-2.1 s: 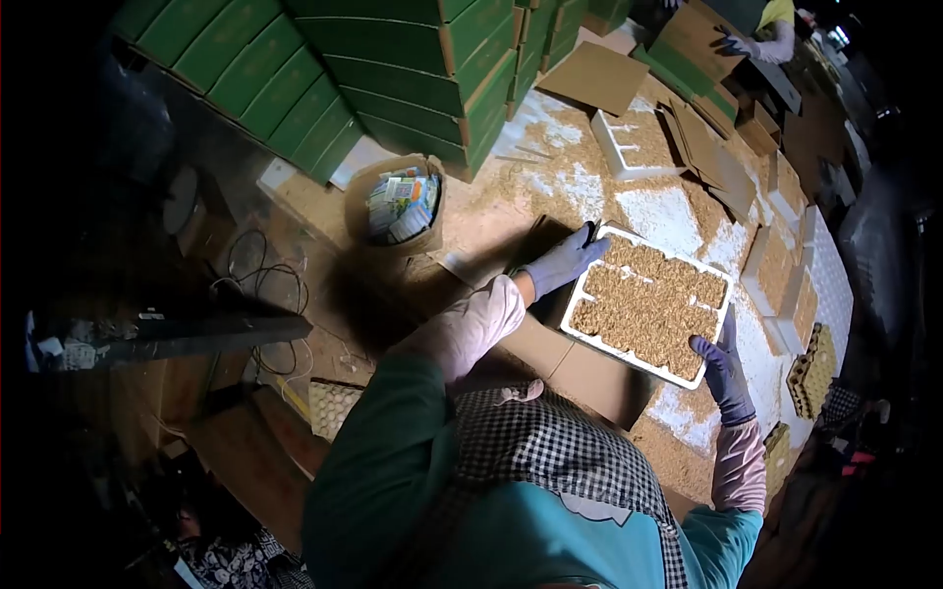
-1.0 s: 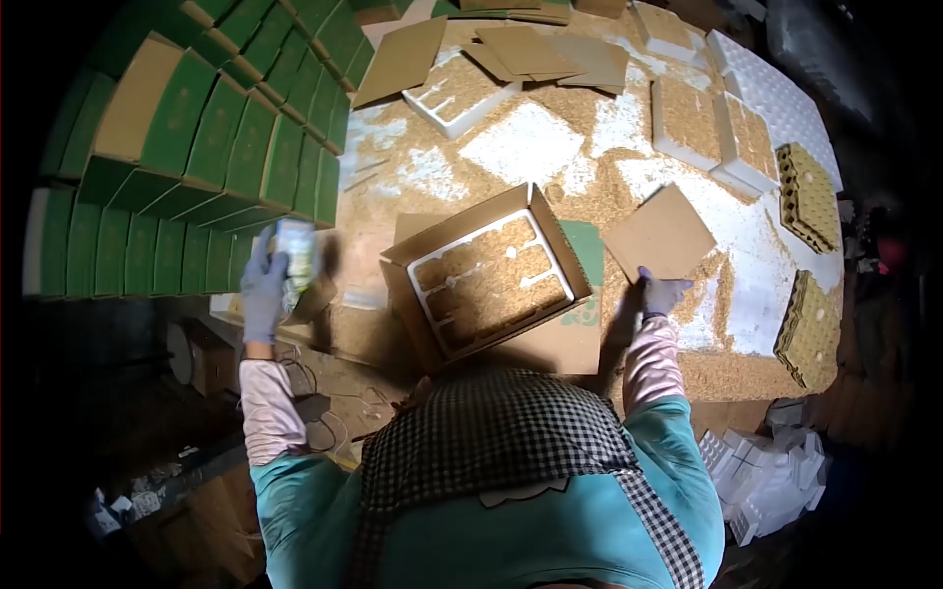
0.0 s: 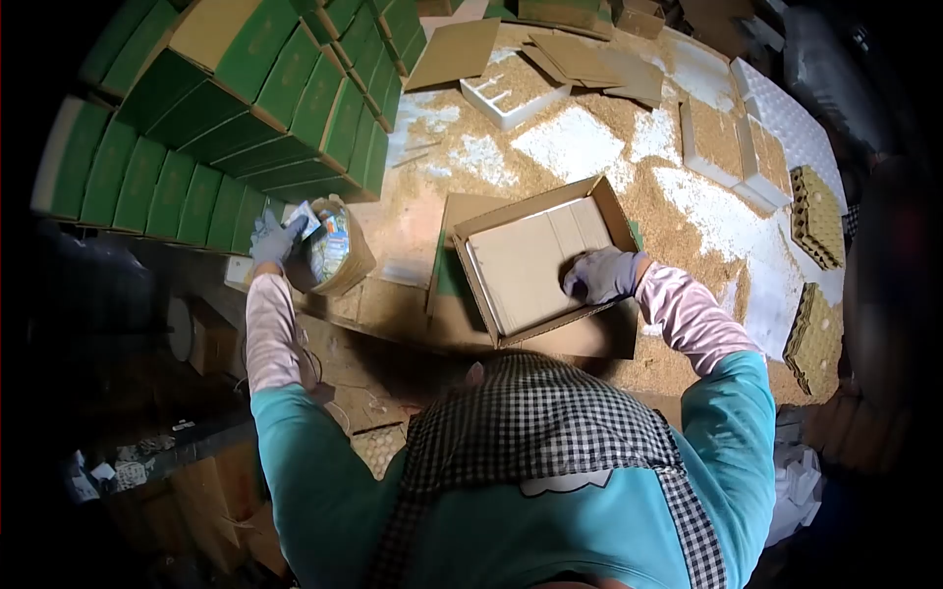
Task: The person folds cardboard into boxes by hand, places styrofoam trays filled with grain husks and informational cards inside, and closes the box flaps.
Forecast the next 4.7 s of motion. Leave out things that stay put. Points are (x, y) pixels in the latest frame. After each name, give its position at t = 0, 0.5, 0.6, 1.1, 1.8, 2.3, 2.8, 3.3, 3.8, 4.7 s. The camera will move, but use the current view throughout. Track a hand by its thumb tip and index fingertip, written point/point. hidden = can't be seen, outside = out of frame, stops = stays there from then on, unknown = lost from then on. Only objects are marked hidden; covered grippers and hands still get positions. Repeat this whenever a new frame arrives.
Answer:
green and brown cardboard box: (545, 261) (542, 258) (542, 262) outside (200, 19) stops
green and brown cardboard box: (582, 334) (582, 334) (582, 334) (582, 334) (582, 334) (548, 262) (548, 233) (560, 247) (542, 187) (497, 238)
left hand: (290, 221)/(266, 211) (513, 269)/(489, 245) (510, 267)/(481, 238) (120, 126)/(118, 142) (320, 193)/(307, 167) (434, 287)/(432, 258) (526, 286)/(561, 260) (556, 246)/(570, 224) (463, 234)/(462, 214) (441, 214)/(435, 206)
right hand: (591, 294)/(571, 293) (594, 253)/(595, 205) (592, 257)/(609, 211) outside (524, 173)/(554, 143) (639, 325)/(674, 272) (610, 191)/(662, 165) (693, 296)/(707, 264) (611, 204)/(605, 179) (716, 187)/(707, 186)

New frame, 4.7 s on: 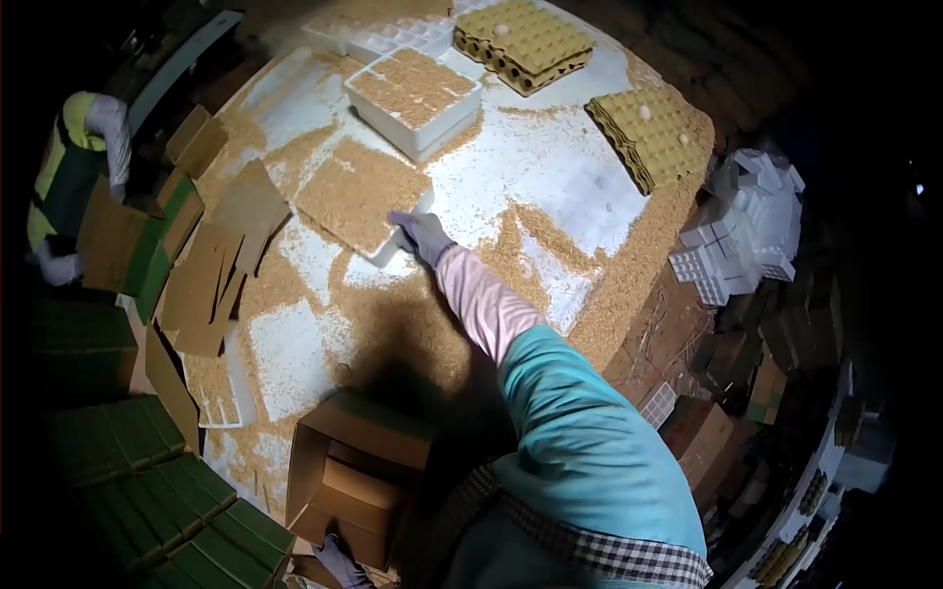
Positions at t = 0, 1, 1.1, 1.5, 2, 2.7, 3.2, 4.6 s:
green and brown cardboard box: (358, 479) (410, 506) (363, 478) (356, 500) (360, 494) (360, 494) (360, 494) (142, 567)
foam tray of grain husks: (364, 199) (353, 506) (354, 507) (362, 491) (362, 491) (362, 491) hidden hidden
brown cardboard sheet: hidden (177, 333) (177, 333) (177, 333) (172, 359) (273, 564) (361, 534) hidden
left hand: (323, 534)/(314, 526) (316, 530)/(290, 509) (317, 519)/(293, 502) (315, 539)/(294, 531) outside outside outside unknown
right hand: (397, 217)/(390, 230) (359, 526)/(339, 454) (357, 526)/(323, 470) (249, 420)/(236, 408) (197, 364)/(194, 348) (341, 582)/outside (392, 562)/(381, 556) outside

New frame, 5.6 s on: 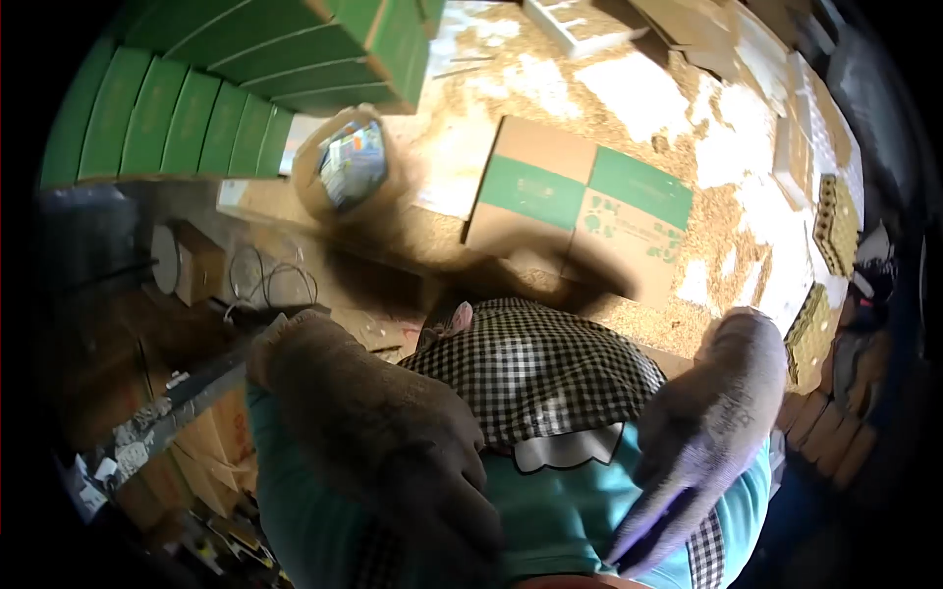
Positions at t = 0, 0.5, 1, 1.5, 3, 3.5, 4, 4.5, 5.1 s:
left hand: (402, 549)/(462, 541) (585, 583)/(630, 538) (612, 578)/(641, 531) (551, 571)/(562, 528) (657, 434)/(675, 402) (646, 465)/(679, 428) (590, 529)/(632, 490) (600, 543)/(677, 528) (602, 494)/(653, 472)
right hand: (670, 511)/(628, 572) (754, 522)/(735, 532) (680, 526)/(666, 509) (654, 519)/(657, 482) (640, 521)/(629, 490) (644, 524)/(636, 494) (658, 501)/(648, 492) (613, 573)/(608, 555) (610, 552)/(603, 532)

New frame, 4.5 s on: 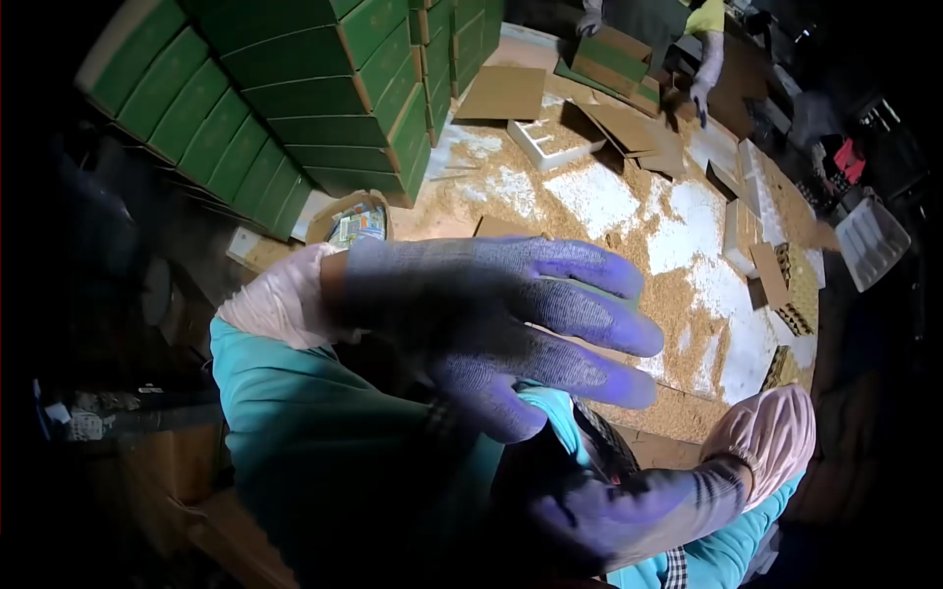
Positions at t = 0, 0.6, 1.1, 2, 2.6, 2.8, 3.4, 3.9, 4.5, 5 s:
green and brown cardboard box: (508, 230) (508, 230) (508, 230) (508, 230) (508, 230) (508, 230) (508, 230) (569, 284) (652, 268) (613, 284)
left hand: (534, 417)/(600, 398) (534, 389)/(576, 378) (543, 440)/(598, 434) (549, 438)/(640, 417) (515, 441)/(578, 436) (484, 458)/(559, 432) (502, 371)/(545, 372) (465, 324)/(465, 292) (563, 240)/(566, 199) (561, 287)/(576, 260)
right hand: (573, 535)/(564, 516) (564, 508)/(554, 491) (574, 461)/(568, 443) (589, 414)/(588, 400) (781, 193)/(751, 184) (763, 198)/(720, 175) (648, 329)/(670, 312) (586, 375)/(625, 341) (692, 235)/(695, 240) (681, 285)/(693, 274)

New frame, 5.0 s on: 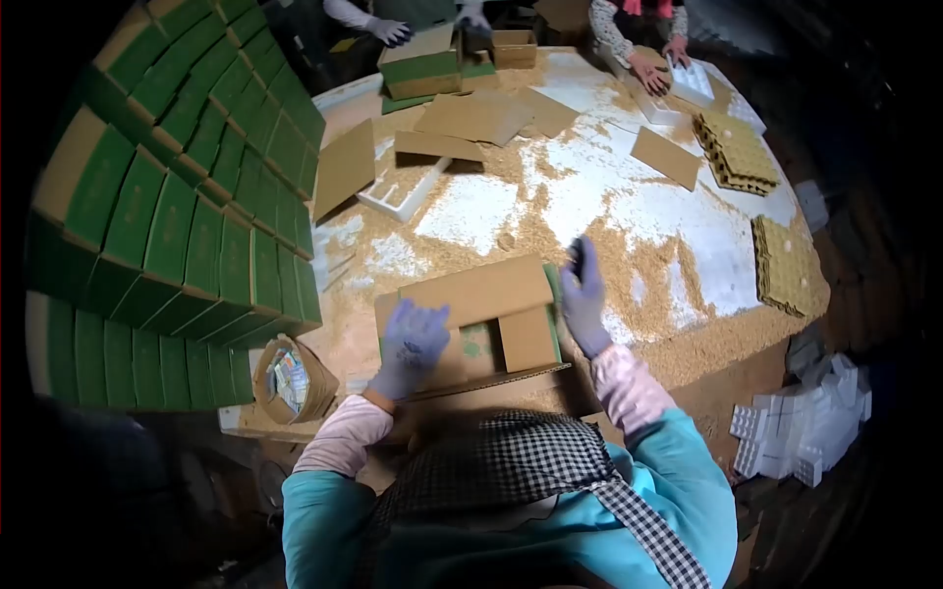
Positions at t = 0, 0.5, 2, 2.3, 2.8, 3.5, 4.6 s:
green and brown cardboard box: (471, 327) (438, 317) (466, 315) (457, 312) (503, 293) (434, 299) (431, 316)
foam tray of grain husks: (402, 184) (402, 184) (362, 231) (375, 194) (425, 294) (401, 286) (401, 286)
brown cardboard sheet: (438, 147) (438, 147) (438, 147) (438, 147) (438, 147) (403, 183) (401, 334)
left hand: (446, 344)/(443, 311) (416, 331)/(397, 298) (324, 251)/(344, 251) (298, 209)/(326, 214) (369, 302)/(387, 307) (383, 315)/(371, 298) (305, 345)/(294, 328)
right hand: (564, 268)/(578, 243) (526, 312)/(525, 283) (515, 268)/(530, 249) (504, 260)/(509, 251) (496, 269)/(498, 252) (456, 188)/(442, 179) (494, 334)/(478, 336)

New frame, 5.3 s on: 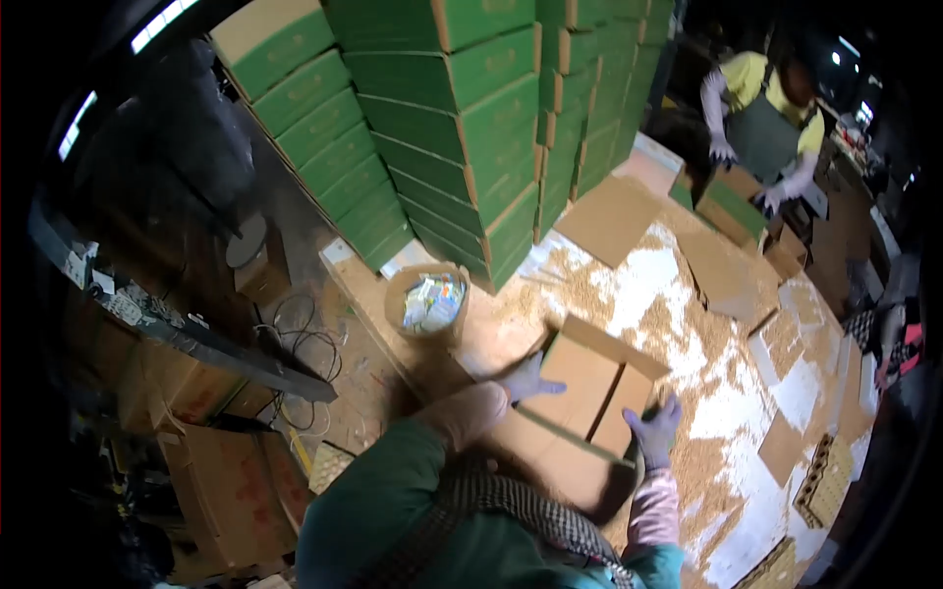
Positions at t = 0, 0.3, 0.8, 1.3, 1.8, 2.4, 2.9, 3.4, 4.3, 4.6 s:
green and brown cardboard box: (594, 390) (606, 346) outside hidden hidden hidden hidden hidden hidden hidden
green and brown cardboard box: hidden (548, 412) (548, 412) (548, 412) (612, 434) (696, 449) (663, 449) (693, 405) (636, 431) (636, 433)
foam tray of grain husks: (776, 346) (776, 346) (776, 346) (776, 346) (776, 346) (776, 346) (776, 346) (776, 346) (760, 374) (747, 404)
left hand: (564, 386)/(555, 357) (546, 328)/(557, 299) outside (451, 195)/(450, 170) (522, 440)/(539, 395) (649, 427)/(659, 378) (639, 447)/(663, 430) (593, 361)/(600, 349) (594, 411)/(608, 365) (593, 406)/(603, 364)
right hand: (632, 410)/(671, 393) (661, 380)/(654, 367) outside (618, 284)/(650, 261) (603, 514)/(656, 505) (725, 425)/(755, 425) (728, 506)/(750, 491) (730, 446)/(734, 423) (752, 410)/(749, 410) (732, 433)/(722, 437)

